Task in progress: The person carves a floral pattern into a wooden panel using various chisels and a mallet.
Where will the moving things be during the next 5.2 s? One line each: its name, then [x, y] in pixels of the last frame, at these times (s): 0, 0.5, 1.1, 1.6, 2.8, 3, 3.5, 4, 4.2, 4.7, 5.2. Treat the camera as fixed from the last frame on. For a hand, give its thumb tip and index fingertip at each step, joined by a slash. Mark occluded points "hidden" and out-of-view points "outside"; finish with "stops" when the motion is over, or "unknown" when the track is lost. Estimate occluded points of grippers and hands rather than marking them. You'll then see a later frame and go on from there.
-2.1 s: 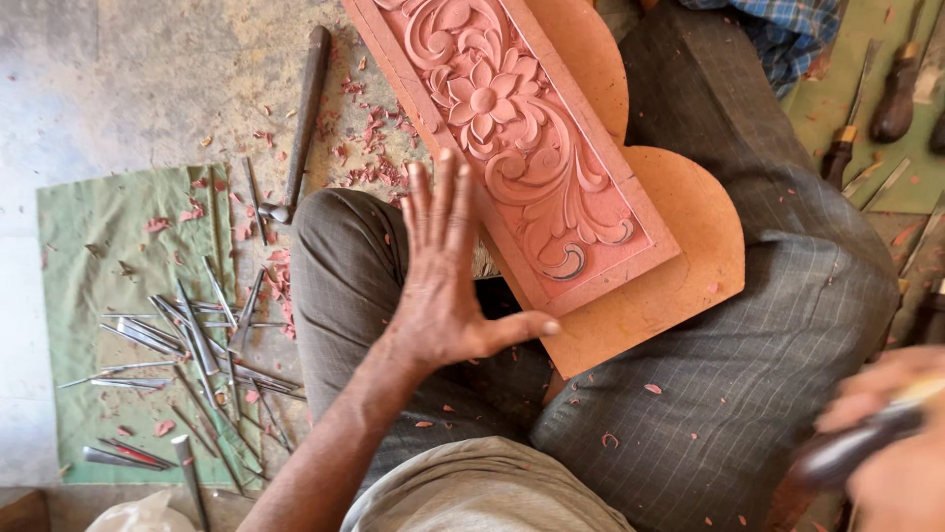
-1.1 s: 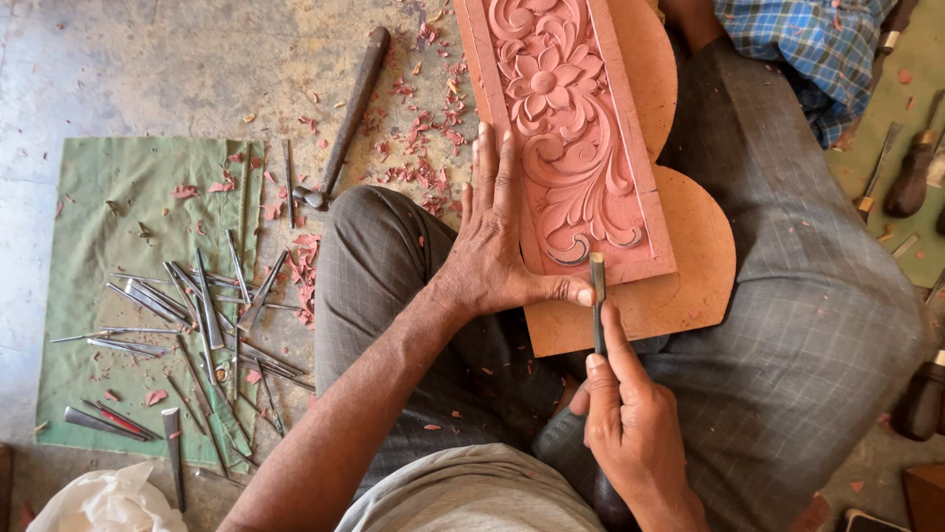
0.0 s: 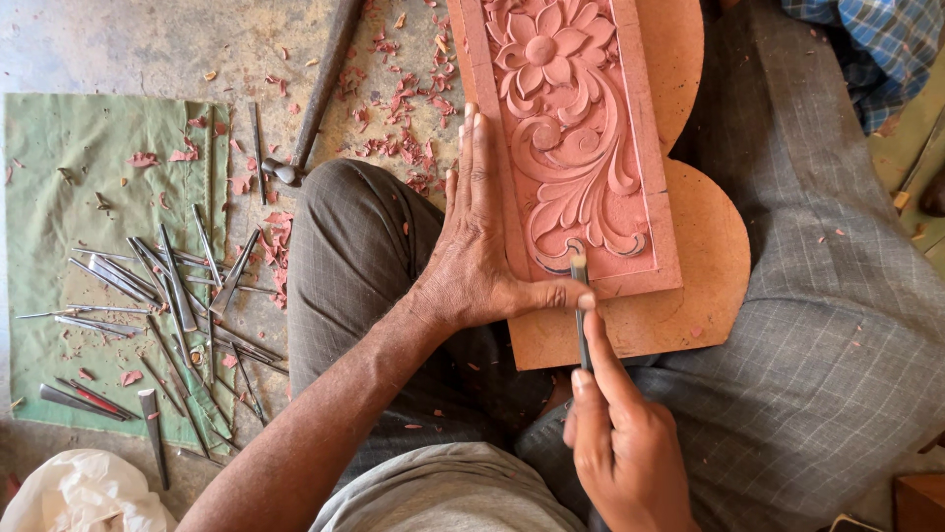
pink carved floral panel: [569, 145] [571, 150] [572, 151] [569, 143] [568, 143] [569, 145] [567, 140] [561, 142] [564, 135] stops
dark-handled gouge with brass ferrule: [588, 377] [586, 377] [591, 384] [599, 388] [615, 375] [616, 387] [615, 379] [611, 368] [621, 377] stops
left hand: [583, 306]/[479, 124] [585, 296]/[479, 124] [586, 296]/[479, 126] [589, 297]/[479, 124] [593, 289]/[476, 127] [596, 304]/[474, 128] [592, 294]/[477, 128] [588, 276]/[475, 124] [590, 292]/[473, 128] [592, 292]/[472, 126] [586, 282]/[475, 127]
right hand: [578, 379]/[593, 308] [577, 372]/[592, 299] [579, 373]/[591, 297] [585, 371]/[593, 296] [601, 369]/[595, 291] [599, 382]/[603, 304] [598, 372]/[599, 289] [593, 357]/[594, 279] [605, 371]/[601, 290] [607, 366]/[604, 292] [601, 358]/[591, 282]

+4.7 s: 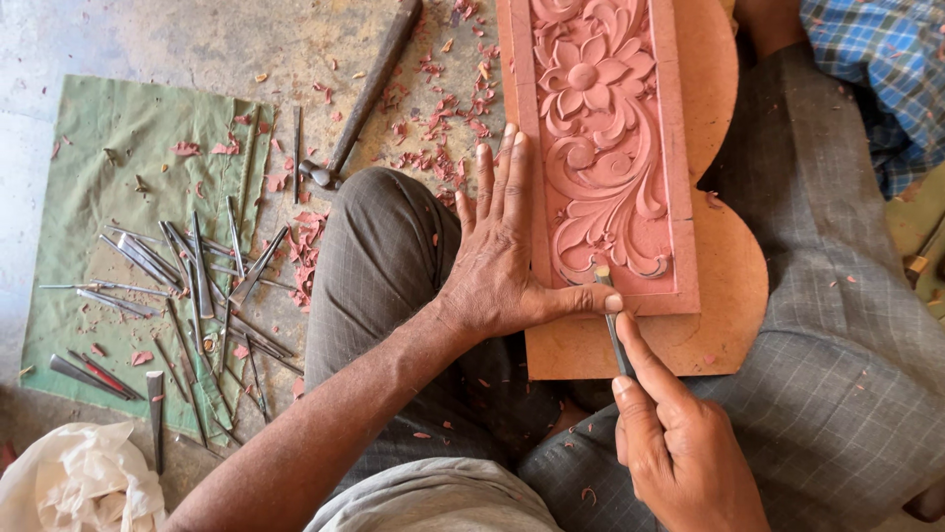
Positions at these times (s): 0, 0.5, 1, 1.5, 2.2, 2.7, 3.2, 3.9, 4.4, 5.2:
pink carved floral panel: [605, 155] [603, 158] [601, 164] [598, 168] [592, 164] [609, 153] [603, 152] [630, 158] [635, 137] [635, 137]
scalloped orange-brown board: [713, 254] [713, 254] [713, 254] [713, 254] [713, 254] [713, 254] [678, 279] [656, 314] [664, 295] [664, 295]
dark-handled gouge with brass ferrule: [632, 395] [627, 390] [631, 398] [629, 400] [738, 393] [770, 386] [712, 380] [920, 469] [931, 528] [927, 460]
left hand: [609, 312]/[517, 144] [604, 303]/[519, 146] [604, 311]/[516, 148] [601, 309]/[517, 147] [605, 316]/[512, 145] [550, 272]/[456, 140] [526, 348]/[496, 167] [472, 351]/[477, 266] [470, 401]/[466, 379] [445, 425]/[454, 374]
right hand: [616, 384]/[620, 314] [612, 375]/[610, 303] [615, 383]/[615, 313] [610, 382]/[614, 311] [718, 373]/[768, 289] [758, 338]/[786, 296] [700, 338]/[737, 315] [894, 432]/[887, 473] [912, 469]/[926, 493] [923, 500]/outside

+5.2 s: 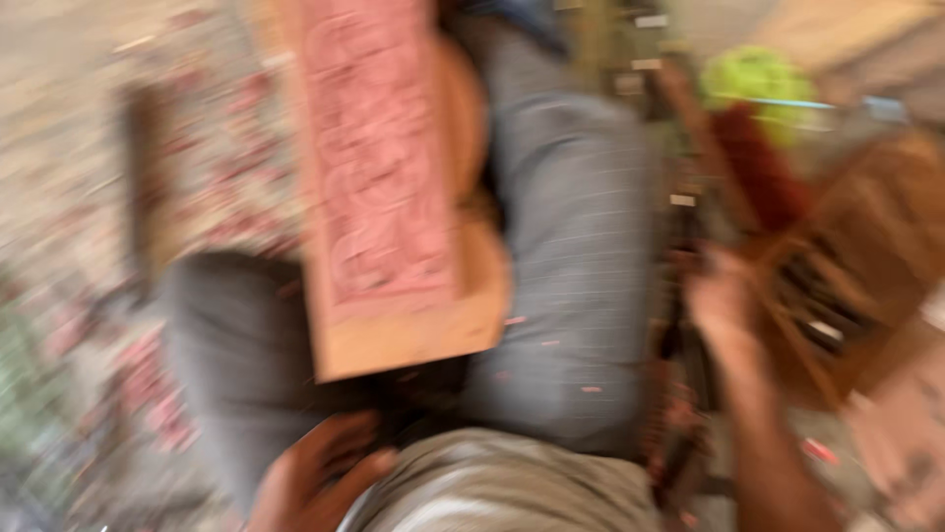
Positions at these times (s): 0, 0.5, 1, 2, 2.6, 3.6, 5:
pink carved floral panel: [375, 163] [375, 163] [375, 163] [423, 159] [384, 148] [382, 141] [386, 134]
scalloped orange-brown board: [472, 244] [472, 244] [472, 244] [469, 270] [424, 261] [430, 283] [430, 290]
dark-handled gouge with brass ferrule: [672, 233] [665, 219] [648, 202] hidden hidden hidden hidden
dark-handled chisel with steel ferrule: hidden hidden [691, 169] hidden [513, 246] [501, 217] [517, 234]
left hand: [385, 460]/[366, 417] [407, 354]/[362, 329] [438, 299]/[365, 275] [417, 348]/[348, 243] [415, 290]/[308, 287] [404, 278]/[319, 285] [396, 280]/[321, 282]
right hand: [684, 255]/[699, 250] [664, 199]/[674, 200] [673, 170]/[681, 180] [637, 172]/[618, 155] [483, 254]/[440, 235] [445, 256]/[418, 258] [467, 257]/[438, 247]

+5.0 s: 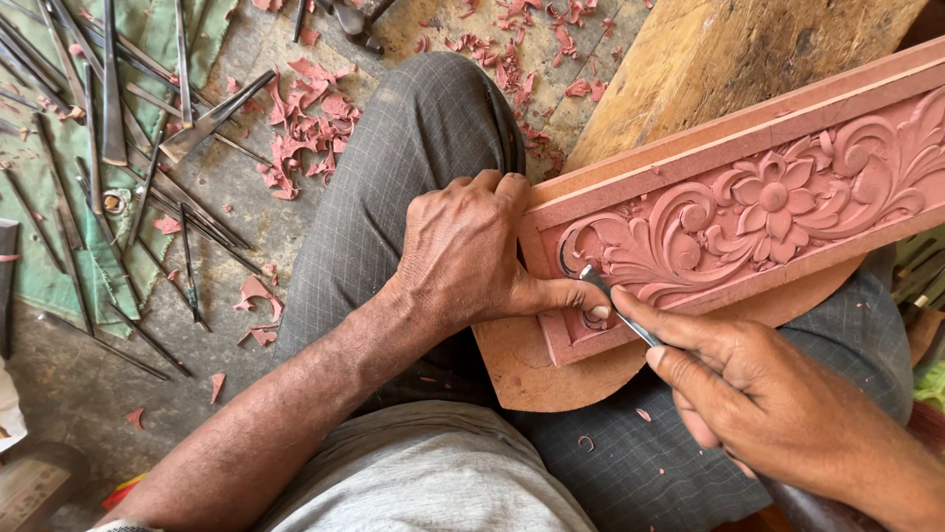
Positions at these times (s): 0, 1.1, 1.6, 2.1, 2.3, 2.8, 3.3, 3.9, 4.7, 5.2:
scalloped orange-brown board: [613, 369] [595, 380] [602, 373] [586, 380] [583, 381] [584, 382] [580, 383] [598, 381] [577, 388] [590, 384]
dark-handled chisel with steel ferrule: [716, 411] [684, 431] [693, 397] [661, 440] [657, 442] [658, 443] [654, 440] [700, 413] [659, 445] [701, 427]
right hand: [652, 363]/[625, 303] [624, 370]/[605, 314] [671, 342]/[667, 255] [630, 376]/[616, 312] [625, 375]/[611, 310] [624, 375]/[607, 310] [617, 365]/[603, 313] [661, 354]/[656, 284] [611, 374]/[602, 314] [644, 357]/[622, 293]

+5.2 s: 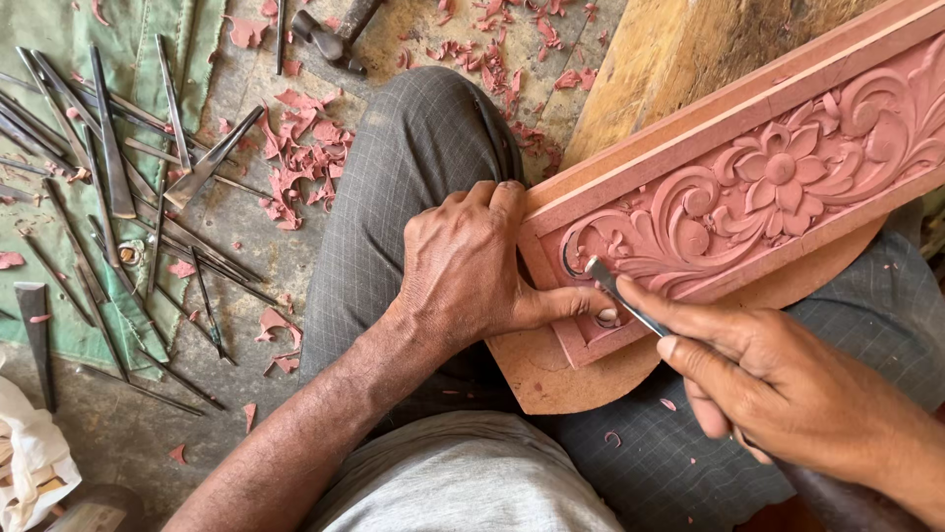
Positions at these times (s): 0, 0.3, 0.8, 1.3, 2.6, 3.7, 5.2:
pink carved floral panel: [756, 185] [753, 186] [750, 189] [761, 188] [755, 191] [747, 191] [720, 207]
scalloped orange-brown board: [613, 374] [616, 373] [613, 373] [582, 384] [551, 382] [605, 378] [592, 387]
dark-handled chisel with steel ferrule: [731, 406] [758, 387] [749, 392] [656, 390] [630, 357] [724, 392] [688, 407]
left hand: [602, 318]/[514, 212] [599, 318]/[514, 214] [600, 318]/[511, 217] [593, 329]/[508, 219] [590, 300]/[507, 214] [593, 315]/[507, 221] [583, 317]/[493, 195]
right hand: [664, 341]/[634, 278] [665, 340]/[631, 282] [671, 347]/[631, 297] [672, 324]/[676, 243] [630, 307]/[651, 230] [660, 348]/[612, 304] [628, 356]/[589, 306]

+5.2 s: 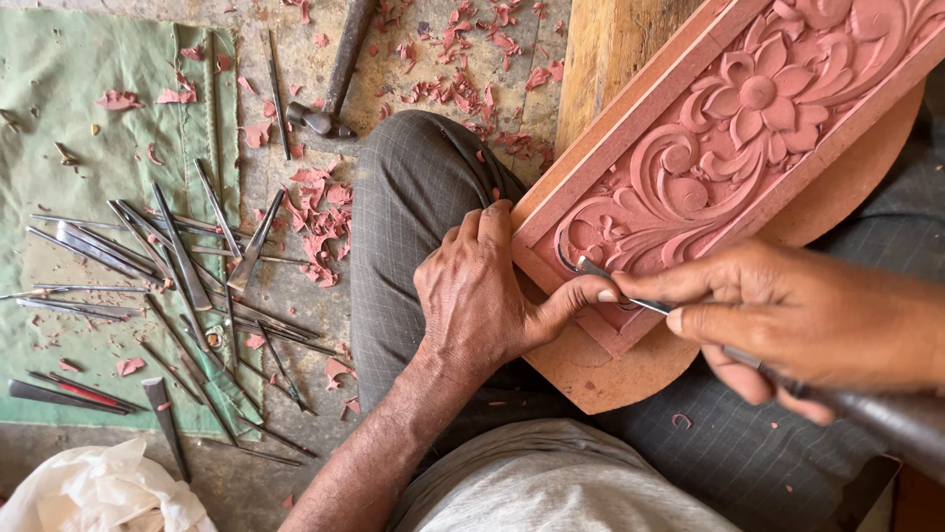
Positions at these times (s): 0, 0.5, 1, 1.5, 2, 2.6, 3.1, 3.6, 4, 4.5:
pink carved floral panel: [723, 140] [709, 156] [710, 169] [714, 175] [745, 151] [731, 145] [736, 157] [715, 179] [717, 211] [712, 181]
scalloped orange-brown board: [642, 365] [770, 218] [648, 383] [662, 383] [727, 328] [739, 306] [691, 389] [738, 304] [748, 326] [745, 306]
dark-handled chisel with steel ferrule: [760, 362] [610, 356] [755, 428] [769, 381] [628, 451] [769, 445] [811, 393] [720, 452] [642, 401] [733, 451]
left hand: [612, 297]/[493, 204] [573, 249]/[509, 202] [623, 341]/[531, 249] [628, 322]/[533, 228] [590, 279]/[535, 212] [643, 349]/[512, 211] [648, 328]/[520, 211] [628, 318]/[528, 208] [599, 290]/[536, 215] [626, 317]/[521, 211]
right hand: [675, 323]/[626, 281] [601, 309]/[610, 227] [680, 359]/[646, 300] [688, 348]/[633, 303] [588, 383]/[578, 311] [702, 371]/[666, 298] [716, 351]/[660, 312] [659, 381]/[623, 326] [631, 355]/[645, 282] [668, 372]/[631, 315]

